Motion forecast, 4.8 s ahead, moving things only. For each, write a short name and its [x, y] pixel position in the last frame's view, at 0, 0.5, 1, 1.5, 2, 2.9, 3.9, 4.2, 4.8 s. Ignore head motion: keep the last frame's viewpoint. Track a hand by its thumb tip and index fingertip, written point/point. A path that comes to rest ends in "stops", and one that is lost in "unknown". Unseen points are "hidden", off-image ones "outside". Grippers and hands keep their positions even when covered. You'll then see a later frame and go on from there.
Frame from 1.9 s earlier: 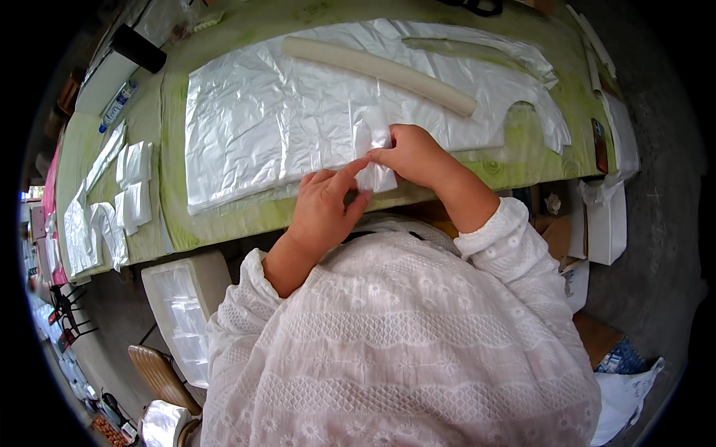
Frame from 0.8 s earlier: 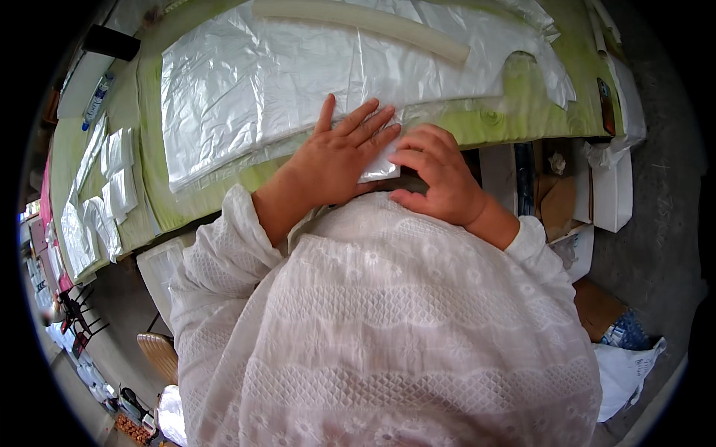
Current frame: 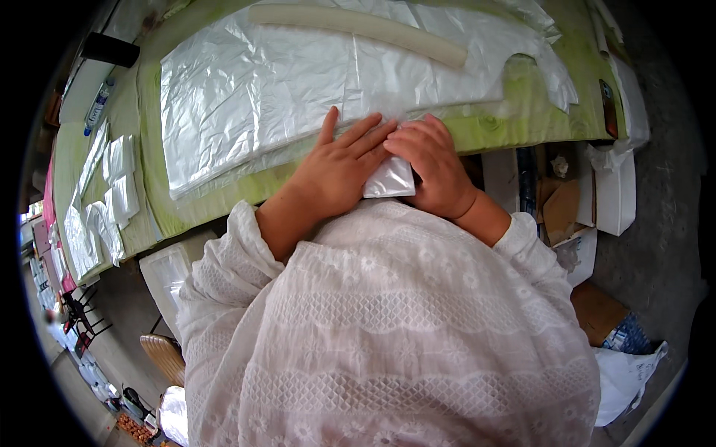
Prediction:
small folded white plastic bag: [390, 173] [387, 124] [379, 118] [375, 122] [361, 193] [123, 200] stops
long cream foam rod: [362, 23] [362, 23] [362, 23] [362, 23] [362, 23] [362, 23] [359, 27] [359, 51] [392, 56]
thin translucent plastic bag with handles: [327, 72] [327, 72] [327, 72] [327, 72] [327, 72] [327, 72] [327, 72] [327, 72] [372, 61]
left hand: [368, 168]/[388, 142] [360, 147]/[357, 133] [362, 143]/[354, 114] [353, 204]/[351, 173] [355, 193]/[368, 188] [120, 211]/[117, 196] [185, 151]/[179, 140] [364, 108]/[362, 67] [443, 111]/[453, 78]
right hand: [396, 172]/[389, 150] [401, 147]/[410, 143] [394, 132]/[406, 133] [392, 132]/[391, 100] [377, 182]/[373, 148] [366, 156]/[362, 150] [450, 74]/[445, 46] [417, 120]/[429, 98] [455, 120]/[458, 115]

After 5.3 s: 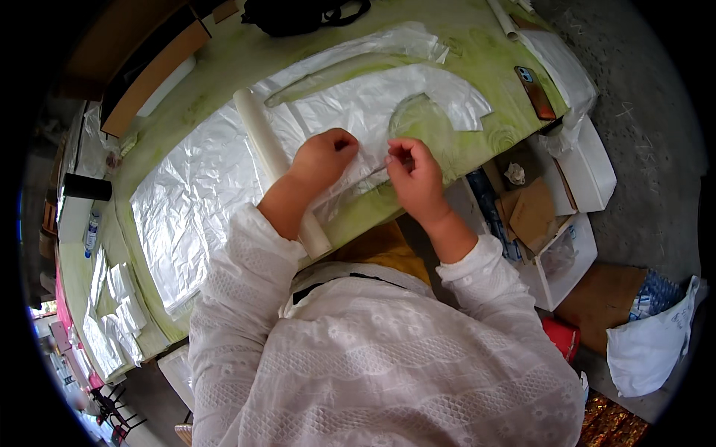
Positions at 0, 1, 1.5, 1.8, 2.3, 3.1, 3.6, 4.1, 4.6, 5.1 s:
long cream foam rod: [277, 168] [277, 168] [277, 168] [277, 168] [277, 168] [277, 168] [277, 168] [262, 179] [247, 191] [238, 192]
thin translucent plastic bag with handles: [308, 136] [300, 133] [311, 133] [286, 143] [264, 169] [269, 172] [266, 167] [269, 167] [285, 165] [297, 154]
left hand: [355, 148]/[351, 147] [268, 121]/[263, 110] [295, 98]/[295, 86] [240, 137]/[224, 116] [181, 185]/[172, 177] [227, 183]/[226, 178] [263, 173]/[256, 148] [260, 178]/[250, 147] [268, 207]/[263, 188] [268, 215]/[264, 196]
right hand: [388, 159]/[392, 145] [294, 195]/[274, 166] [333, 146]/[316, 123] [319, 168]/[303, 149] [337, 159]/[331, 151] [337, 163]/[330, 157] [333, 166]/[327, 162] [294, 235]/[282, 228] [277, 173]/[255, 152] [352, 46]/[385, 24]

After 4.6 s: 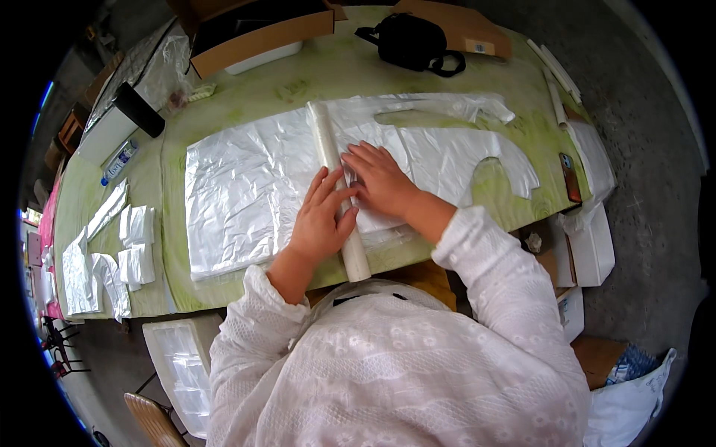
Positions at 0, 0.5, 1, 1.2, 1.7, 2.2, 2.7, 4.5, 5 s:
long cream foam rod: [338, 188] [336, 185] [333, 187] [332, 187] [329, 193] [318, 194] [274, 199] [301, 215] [333, 201]
thin translucent plastic bag with handles: [347, 179] [357, 168] [353, 170] [352, 170] [318, 176] [307, 182] [272, 186] [293, 196] [321, 182]
left hand: [350, 210]/[353, 191] [349, 217]/[352, 198] [349, 216]/[351, 198] [350, 214]/[352, 196] [331, 229]/[332, 214] [334, 193]/[344, 188] [302, 221]/[302, 201] [292, 188]/[264, 159] [318, 151]/[292, 125]
right hand: [358, 183]/[347, 156] [444, 97]/[473, 87] [390, 149]/[390, 124] [372, 131]/[385, 100] [317, 224]/[306, 206] [313, 243]/[306, 235] [279, 285]/[273, 286] [331, 278]/[334, 218] [361, 264]/[359, 227]

